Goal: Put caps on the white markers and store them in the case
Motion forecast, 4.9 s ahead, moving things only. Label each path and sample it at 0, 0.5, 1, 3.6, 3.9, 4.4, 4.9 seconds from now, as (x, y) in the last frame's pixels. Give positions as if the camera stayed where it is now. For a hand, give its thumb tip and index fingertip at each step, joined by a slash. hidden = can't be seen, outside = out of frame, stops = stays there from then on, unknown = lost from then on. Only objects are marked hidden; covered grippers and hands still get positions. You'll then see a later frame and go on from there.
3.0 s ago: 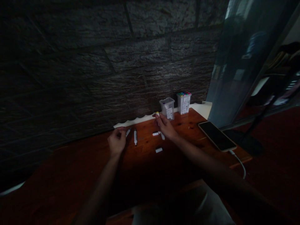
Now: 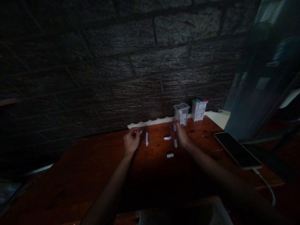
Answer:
white marker with yellow end: (175, 136) (172, 135) (176, 136) (176, 135) (176, 135) (170, 129) (159, 129)
left hand: (138, 131)/(140, 130) (139, 132)/(140, 130) (139, 131)/(141, 130) (139, 132)/(141, 130) (140, 132)/(141, 130) (164, 142)/(165, 139) (153, 136)/(154, 132)
right hand: (174, 121)/(171, 128) (171, 121)/(169, 127) (176, 119)/(172, 126) (176, 118)/(174, 126) (177, 119)/(176, 126) (178, 116)/(174, 121) (171, 124)/(170, 126)

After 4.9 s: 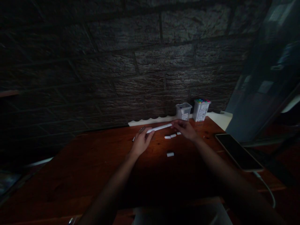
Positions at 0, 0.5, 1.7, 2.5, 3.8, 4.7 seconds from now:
white marker with yellow end: (160, 128) (168, 139) (168, 138) (161, 134) (169, 143) (161, 136)
left hand: (154, 133)/(155, 130) (163, 141)/(160, 144) (164, 143)/(161, 145) (158, 138)/(158, 135) (166, 147)/(168, 143) (159, 138)/(160, 142)
right hand: (172, 123)/(171, 125) (177, 115)/(168, 124) (181, 113)/(174, 126) (170, 129)/(169, 131) (176, 117)/(169, 132) (173, 134)/(169, 129)

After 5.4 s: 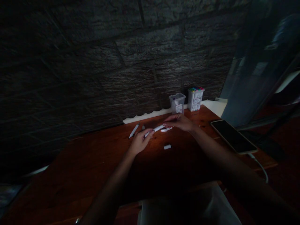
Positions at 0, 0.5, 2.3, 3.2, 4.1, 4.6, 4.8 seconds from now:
white marker with yellow end: (156, 130) (162, 128) hidden hidden hidden hidden hidden
white marker with grey tip: (134, 131) (134, 131) (133, 128) (133, 121) (131, 126) (134, 127) (135, 128)
white marker cap: (164, 131) (164, 131) (164, 131) (163, 131) (159, 125) (162, 123) (162, 123)
left hand: (153, 133)/(155, 131) (156, 133)/(157, 136) (138, 126)/(137, 123) (135, 126)/(135, 121) (135, 128)/(136, 123) (136, 128)/(139, 122) (136, 127)/(138, 120)
right hand: (165, 126)/(163, 123) (166, 119)/(163, 120) unknown

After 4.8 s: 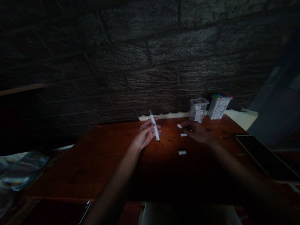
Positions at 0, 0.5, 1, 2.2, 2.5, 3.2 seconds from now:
white marker with grey tip: (155, 126) (152, 122) (153, 125) (158, 134) (162, 136) (169, 134)
white marker cap: (180, 126) (181, 127) (184, 138) stops
white marker cap: hidden hidden hidden hidden (193, 130) (184, 118)
left hand: (155, 125)/(157, 118) (153, 123)/(154, 116) (155, 124)/(154, 121) (162, 137)/(160, 133) (167, 139)/(164, 134) (174, 138)/(174, 134)
right hand: (182, 129)/(180, 127) (182, 132)/(181, 127) (186, 139)/(185, 137) (188, 140)/(184, 131) (194, 132)/(191, 126) (187, 120)/(187, 114)

